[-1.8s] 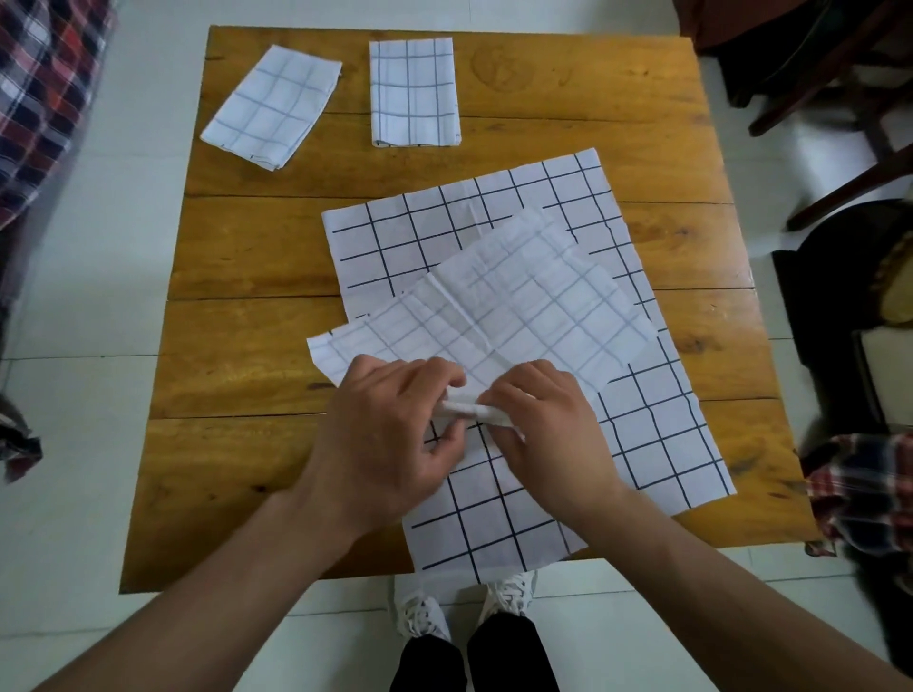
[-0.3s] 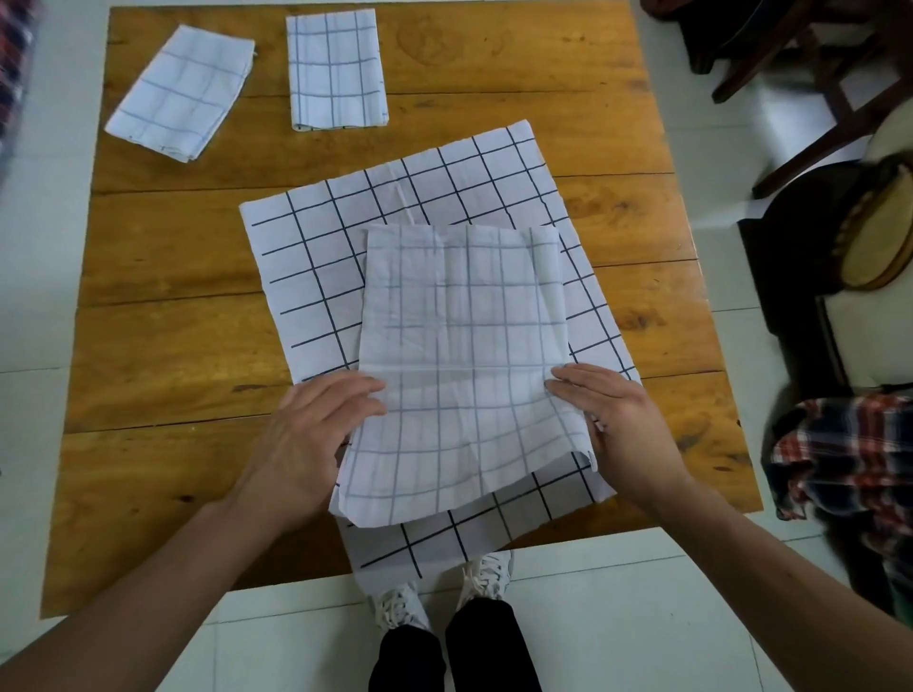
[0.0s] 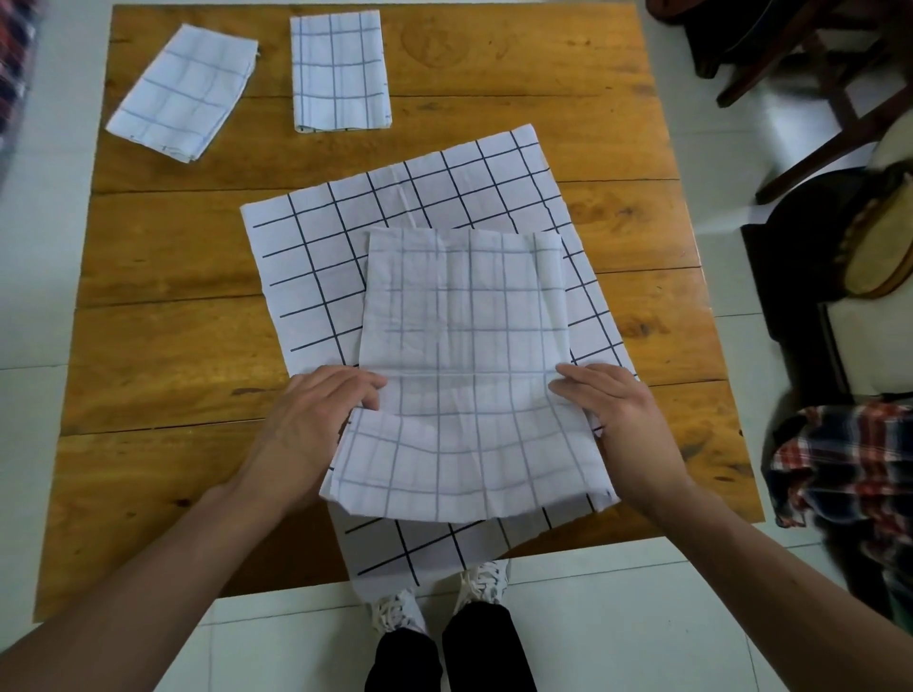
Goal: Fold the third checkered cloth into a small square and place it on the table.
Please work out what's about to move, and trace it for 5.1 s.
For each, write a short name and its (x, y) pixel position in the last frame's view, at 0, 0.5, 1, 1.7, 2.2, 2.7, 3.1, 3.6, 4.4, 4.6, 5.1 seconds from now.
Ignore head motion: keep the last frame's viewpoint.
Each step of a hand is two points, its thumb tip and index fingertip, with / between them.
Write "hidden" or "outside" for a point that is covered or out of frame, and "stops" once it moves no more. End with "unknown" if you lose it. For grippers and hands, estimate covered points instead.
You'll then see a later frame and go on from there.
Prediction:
white checkered cloth: (465, 375) (467, 308) (465, 302) stops
left hand: (366, 432)/(373, 416) (376, 338)/(361, 353) (397, 353)/(374, 330) (389, 342)/(364, 318) (388, 346)/(385, 296) (404, 338)/(396, 294) (492, 354)/(472, 297) (413, 354)/(397, 304) (398, 390)/(409, 340) (395, 390)/(411, 338) (389, 356)/(397, 343)
right hand: (576, 426)/(559, 390) (570, 354)/(585, 385) (574, 339)/(571, 353) (570, 331)/(574, 342) (477, 351)/(482, 294) (512, 360)/(551, 253) (515, 363)/(557, 246) (546, 346)/(561, 242) (525, 362)/(526, 299) (525, 362)/(528, 295) (525, 351)/(526, 290)

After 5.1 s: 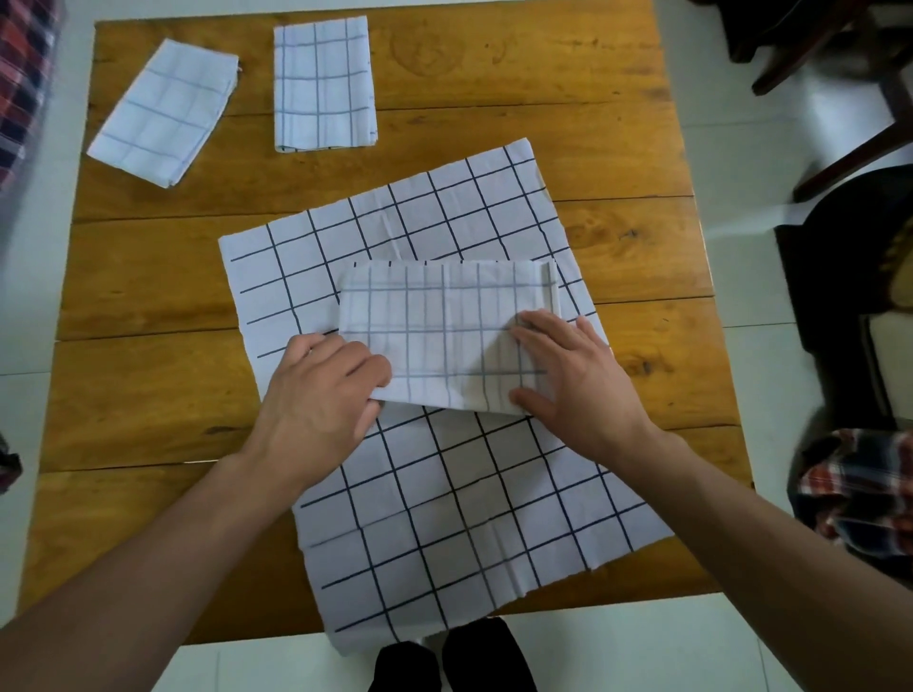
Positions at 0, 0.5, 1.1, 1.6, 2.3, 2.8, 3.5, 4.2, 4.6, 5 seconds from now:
white checkered cloth: (448, 337) (398, 362) (423, 440) (420, 441) (421, 420) (425, 400) (426, 400) (425, 397) (436, 396) (436, 396)
left hand: (365, 397)/(373, 384) (411, 458)/(398, 447) (366, 528)/(359, 529) (370, 559)/(376, 521) (359, 469)/(348, 472) (368, 434)/(339, 400) (370, 423)/(344, 436) (374, 423)/(384, 376) (417, 421)/(417, 360) (436, 431)/(418, 340)
right hand: (512, 391)/(515, 324) (430, 441)/(431, 410) (504, 479)/(489, 465) (507, 470)/(495, 458) (510, 460)/(504, 466) (512, 436)/(523, 459) (517, 416)/(515, 429) (441, 437)/(436, 392) (454, 434)/(478, 346) (460, 438)/(481, 343)

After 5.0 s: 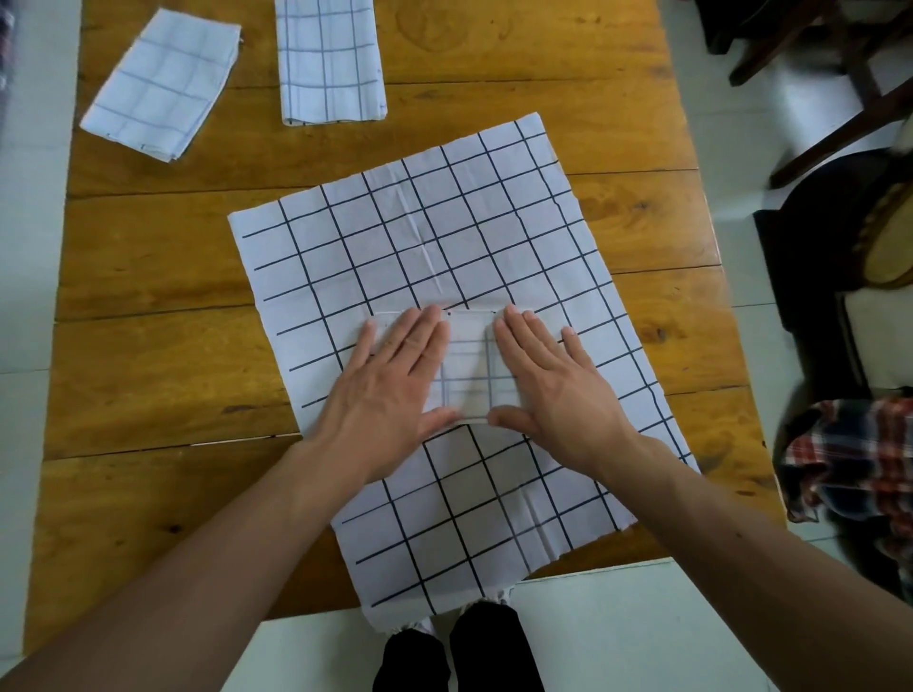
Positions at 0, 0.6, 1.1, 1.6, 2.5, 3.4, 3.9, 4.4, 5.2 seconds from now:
white checkered cloth: (459, 367) (452, 367) (454, 367) (472, 338) hidden hidden hidden hidden outside
left hand: (461, 401)/(440, 311) (399, 433)/(424, 365) (402, 442)/(429, 384) (424, 375)/(428, 376) unknown
right hand: (485, 408)/(502, 313) (533, 395)/(507, 315) (526, 404)/(520, 322) (499, 418)/(504, 357) unknown

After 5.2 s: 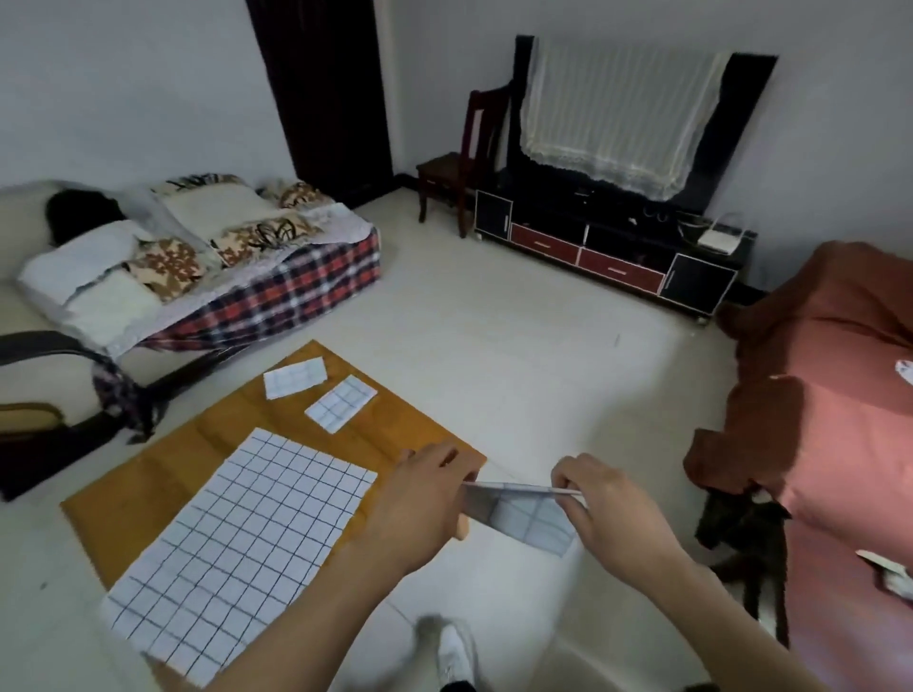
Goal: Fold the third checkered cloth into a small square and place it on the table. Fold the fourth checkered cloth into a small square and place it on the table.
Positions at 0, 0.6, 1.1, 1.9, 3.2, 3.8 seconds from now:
white checkered cloth: (521, 512) (451, 385) (420, 391) (388, 429) stops
left hand: (467, 501)/(476, 480) (408, 379)/(414, 367) (390, 385)/(394, 373) (350, 422)/(345, 418) (331, 408)/(294, 409) outside
right hand: (561, 493)/(559, 498) (503, 381)/(476, 355) (441, 355)/(434, 354) (394, 396)/(389, 391) (374, 348)/(338, 332) (193, 632)/(119, 616)

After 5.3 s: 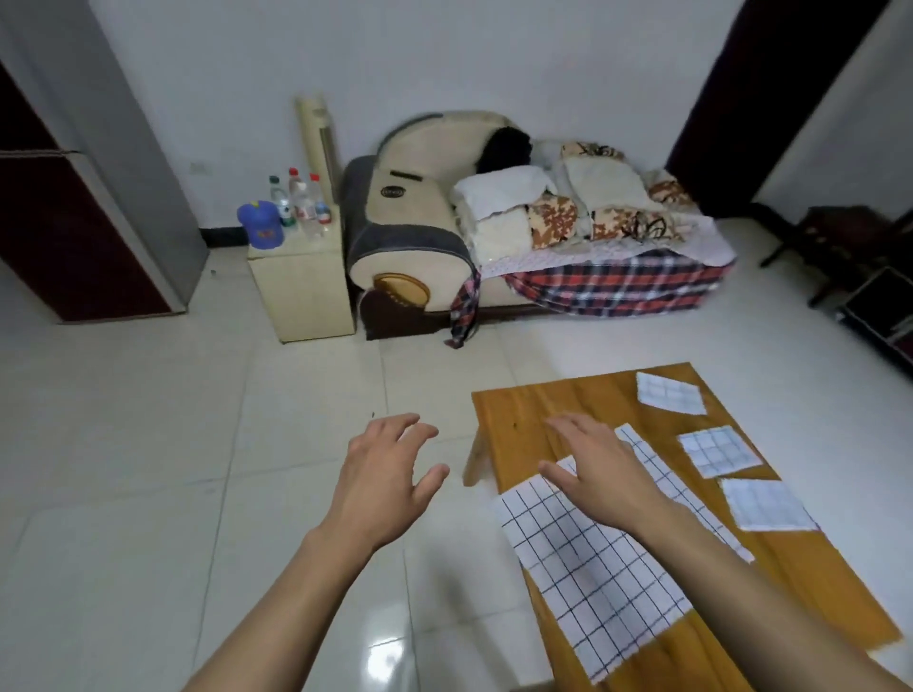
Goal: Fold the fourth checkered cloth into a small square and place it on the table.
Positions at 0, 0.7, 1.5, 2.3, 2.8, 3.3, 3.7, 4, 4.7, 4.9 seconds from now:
white checkered cloth: (613, 549) (613, 549) (613, 549) (613, 549) (612, 519) (600, 512) (609, 516) (608, 519) (608, 525) (609, 527)
left hand: (443, 464)/(434, 431) (571, 383)/(573, 366) (533, 482)/(546, 474) (507, 524)/(520, 523) (534, 484)/(534, 486) (548, 458)/(543, 459) (580, 445)/(579, 445) (605, 438)/(606, 438) (626, 443)/(625, 443) (627, 444)/(627, 443)
right hand: (539, 459)/(544, 413) (656, 466)/(685, 446) (570, 572)/(597, 567) (527, 596)/(562, 584) (574, 615)/(579, 597) (587, 594)/(582, 590) (641, 561)/(643, 559) (673, 559)/(675, 558) (691, 547)/(694, 551) (697, 553)/(697, 554)

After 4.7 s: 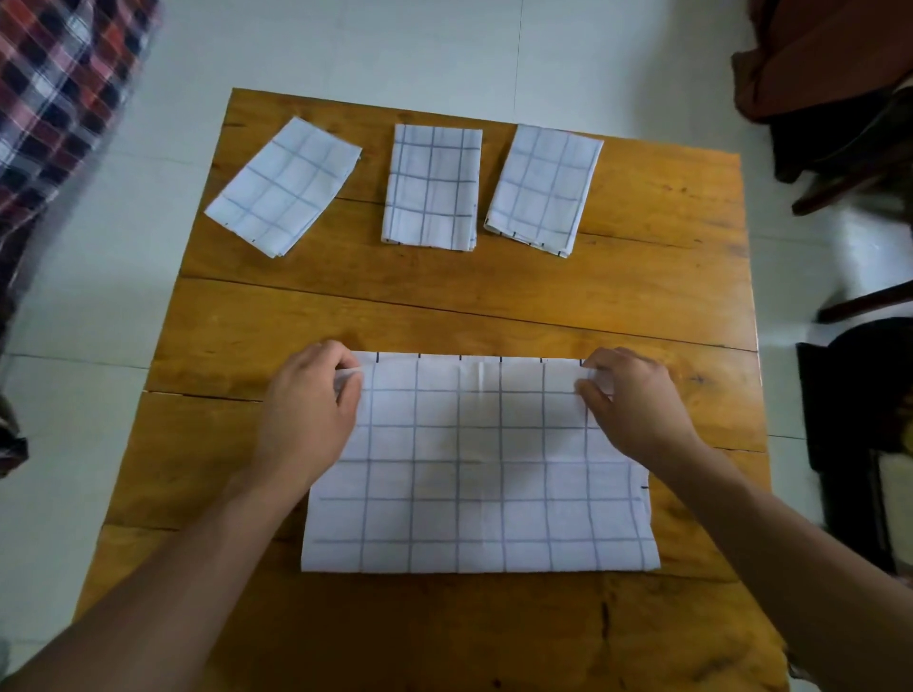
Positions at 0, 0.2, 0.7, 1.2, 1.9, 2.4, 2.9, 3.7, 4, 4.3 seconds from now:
left hand: (355, 371)/(354, 376) (357, 363)/(355, 364) (359, 364)/(357, 355) (368, 366)/(361, 348) (383, 369)/(379, 347) (389, 373)/(371, 342) (420, 406)/(414, 389) (438, 557)/(428, 494) (476, 567)/(475, 507) (481, 576)/(468, 499)
right hand: (583, 377)/(587, 373) (591, 371)/(589, 369) (606, 369)/(605, 369) (609, 381)/(622, 363) (649, 379)/(646, 382) (651, 366)/(651, 372) (640, 358)/(657, 350) (533, 547)/(555, 463) (516, 552)/(535, 476) (523, 561)/(536, 490)

